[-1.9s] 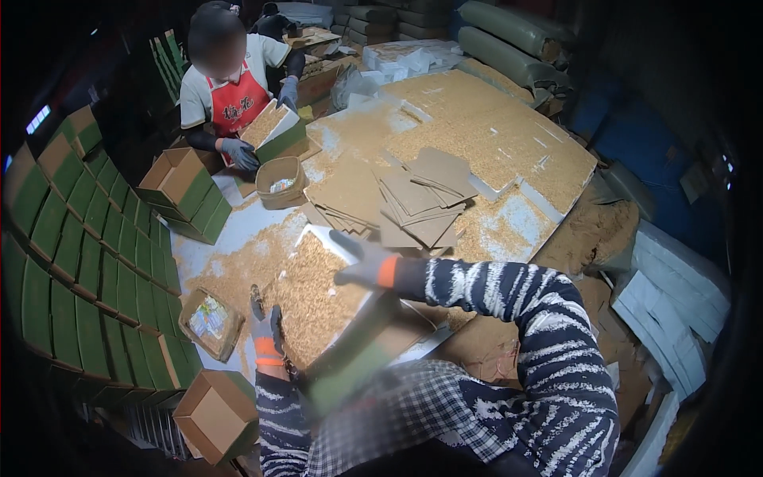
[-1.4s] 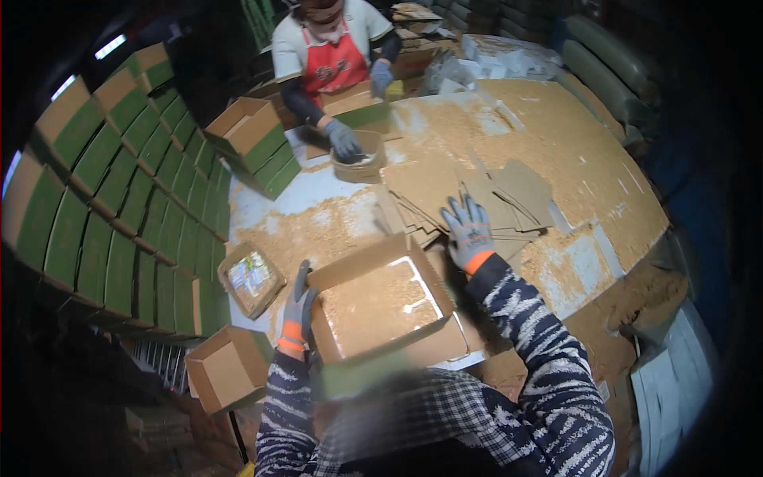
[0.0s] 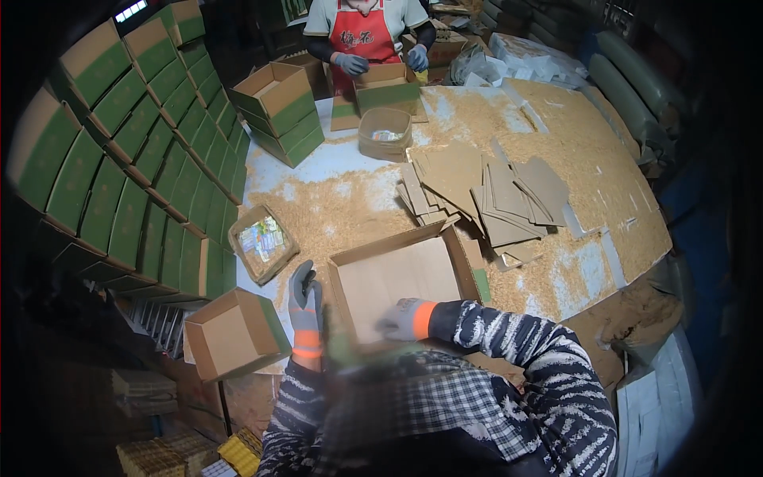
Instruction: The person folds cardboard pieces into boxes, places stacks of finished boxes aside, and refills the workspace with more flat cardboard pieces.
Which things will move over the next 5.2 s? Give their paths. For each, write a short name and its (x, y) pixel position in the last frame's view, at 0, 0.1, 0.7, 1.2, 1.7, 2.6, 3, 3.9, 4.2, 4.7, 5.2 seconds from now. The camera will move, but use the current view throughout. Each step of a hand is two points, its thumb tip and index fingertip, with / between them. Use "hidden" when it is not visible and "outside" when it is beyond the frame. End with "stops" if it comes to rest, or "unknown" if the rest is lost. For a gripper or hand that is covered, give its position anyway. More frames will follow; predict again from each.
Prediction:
green and brown cardboard box: (399, 290) (396, 288) (367, 301) (216, 338) stops
green and brown cardboard box: hidden hidden hidden (386, 301) (377, 310) (395, 304) (420, 299) (426, 289) (439, 281) (405, 285) (412, 289)
foam tray filled with husks: hidden hidden hidden hidden hidden hidden hidden hidden (519, 239) (503, 224) (545, 249)
brown cardboard sheet: (397, 286) (390, 288) (209, 343) stops
left hand: (318, 284)/(312, 268) (318, 308)/(315, 290) (295, 333)/(298, 312) (205, 387)/(210, 372) (341, 343)/(332, 324) (299, 254)/(299, 243) (375, 301)/(385, 284) (372, 339)/(385, 324) (342, 283)/(342, 267) (313, 282)/(300, 264) (330, 288)/(315, 262)
right hand: (394, 327)/(382, 323) (433, 293)/(408, 278) (409, 282)/(414, 236) (255, 333)/(263, 301) (373, 363)/(354, 341) (417, 316)/(413, 309) (426, 334)/(400, 294) (477, 286)/(472, 288) (483, 243)/(498, 251) (486, 231)/(509, 242) (555, 258)/(576, 252)

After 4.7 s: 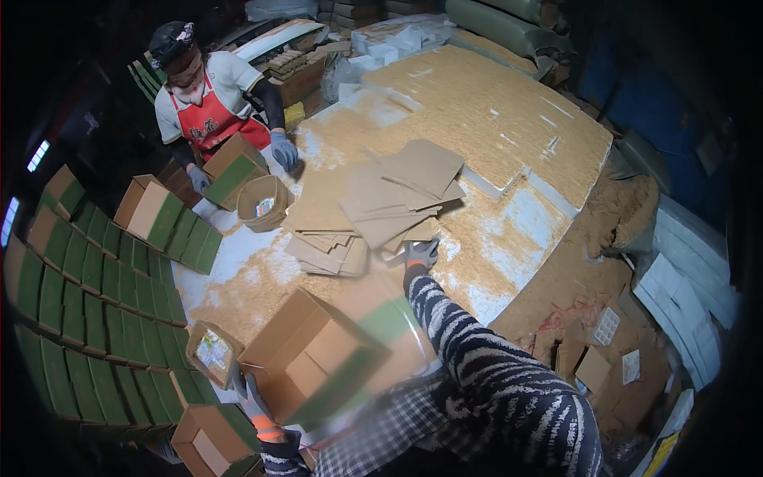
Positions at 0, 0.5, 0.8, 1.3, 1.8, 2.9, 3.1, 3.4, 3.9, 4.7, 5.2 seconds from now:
green and brown cardboard box: (310, 358) (314, 362) (321, 368) (336, 387) (300, 352) (256, 384) (256, 384) (256, 384) (304, 368) (195, 449) (197, 449)
green and brown cardboard box: hidden hidden hidden hidden hidden hidden hidden hidden hidden (310, 356) (317, 380)
foam tray filled with husks: (411, 233) (463, 239) (514, 227) (307, 351) (307, 364) (307, 364) hidden hidden hidden hidden hidden
brown cardboard sheet: hidden hidden hidden hidden (396, 206) (234, 336) (305, 352) (321, 349) (187, 455) stops
left hand: (249, 376)/(235, 363) (266, 375)/(247, 356) (287, 358)/(267, 338) (287, 350)/(264, 325) (283, 360)/(256, 335) (301, 352)/(294, 339) (236, 369)/(230, 358) (308, 371)/(309, 351) (314, 373)/(302, 365) outside (300, 379)/(280, 374)
right hand: (406, 240)/(436, 237) (486, 236)/(508, 216) (558, 229)/(566, 201) (345, 305)/(343, 255) (351, 302)/(346, 292) (356, 310)/(345, 309) (379, 330)/(370, 328) (377, 307)/(348, 308) (353, 328)/(353, 281) (244, 423)/(231, 401) (350, 410)/(321, 400)

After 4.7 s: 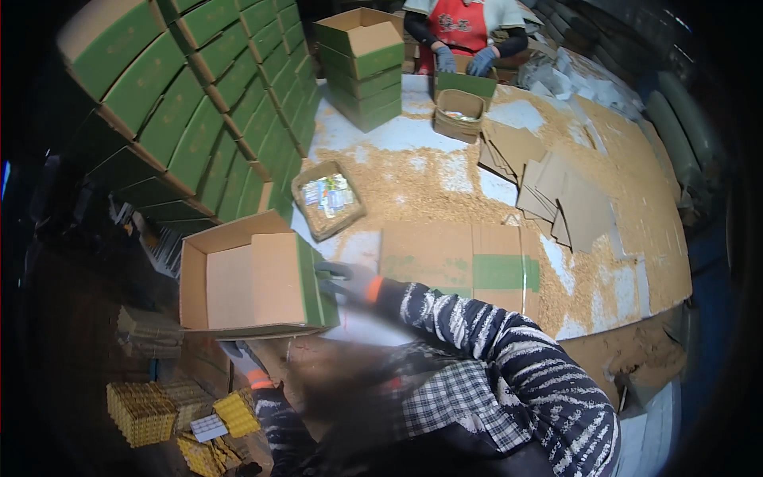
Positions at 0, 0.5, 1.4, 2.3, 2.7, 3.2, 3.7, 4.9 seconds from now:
green and brown cardboard box: (459, 262) (444, 287) (520, 258) (488, 250) (527, 243) (499, 254) (492, 275) (492, 275)
foam tray filled with husks: hidden hidden hidden (632, 232) (617, 232) (644, 244) (514, 231) (501, 262)
brown cardboard sheet: hidden hidden hidden hidden hidden hidden (594, 196) (576, 205)
left hand: (238, 342)/(227, 335) (403, 279)/(382, 262) (479, 224)/(486, 208) (470, 302)/(476, 280) (454, 220)/(448, 198) (446, 238)/(435, 214) (454, 241)/(447, 221) (436, 234)/(440, 225)
right hand: (328, 285)/(327, 256) (437, 335)/(423, 309) (516, 276)/(510, 265) (509, 279)/(503, 273) (616, 248)/(614, 263) (650, 270)/(655, 277) (556, 237)/(565, 198) (558, 236)/(580, 216)

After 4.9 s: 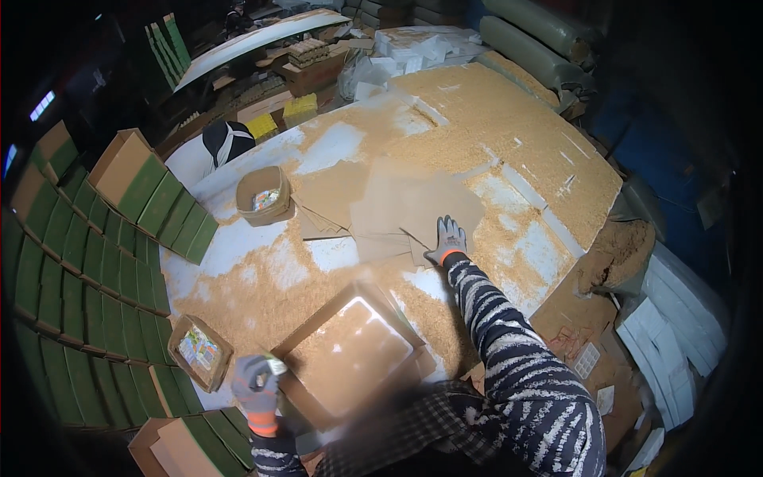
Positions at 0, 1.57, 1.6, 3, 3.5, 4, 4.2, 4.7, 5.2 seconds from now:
green and brown cardboard box: (352, 358) (329, 377) (321, 385) (157, 460) stops
green and brown cardboard box: hidden hidden hidden (306, 411) (323, 399) (349, 371) (354, 360) (363, 360) (381, 322)
foam tray filled with husks: hidden hidden hidden hidden hidden hidden hidden (577, 220) (565, 232)
brown cardboard sheet: (427, 215) outside stops
left hand: (271, 371)/(268, 363) (295, 403)/(284, 386) (286, 413)/(275, 390) (278, 396)/(261, 385) (234, 363)/(234, 353) (295, 362)/(298, 342) (242, 372)/(236, 355) (338, 398)/(335, 380) (260, 374)/(238, 363)
right hand: (426, 256)/(441, 218) (356, 357)/(344, 306) (351, 359)/(337, 307) (329, 379)/(305, 351) (350, 390)/(336, 385) (354, 415)/(315, 392) (343, 367)/(317, 340) (427, 308)/(424, 300) (571, 240)/(578, 256)

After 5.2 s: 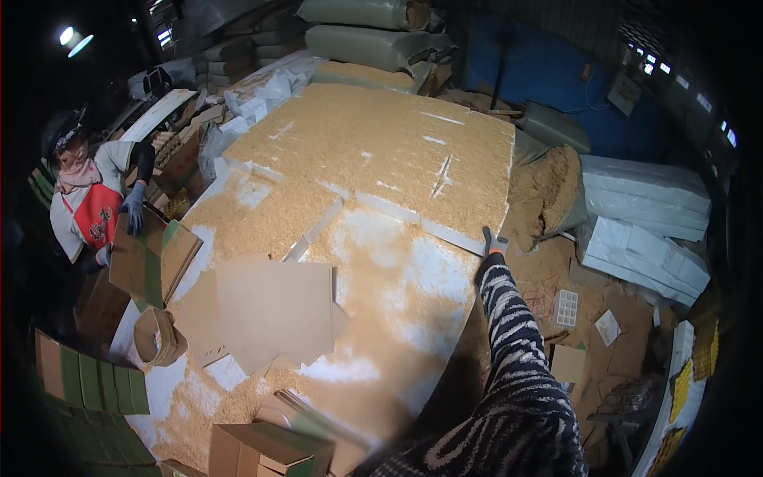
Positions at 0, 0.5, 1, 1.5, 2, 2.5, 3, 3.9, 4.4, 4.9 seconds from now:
green and brown cardboard box: (268, 453) outside outside outside outside outside outside hidden hidden hidden
foam tray filled with husks: (459, 223) (333, 325) outside (281, 476) (281, 476) (281, 476) (281, 476) hidden hidden hidden
brown cardboard sheet: hidden hidden (237, 405) (237, 405) (276, 329) (210, 411) outside hidden hidden hidden
left hand: outside outside outside (208, 470)/(204, 473) outside outside outside unknown
right hand: (469, 229)/(487, 237) (416, 331)/(402, 324) (279, 468)/(245, 434) (308, 453)/(304, 441) (315, 358)/(305, 325) (300, 372)/(274, 365) outside outside unknown

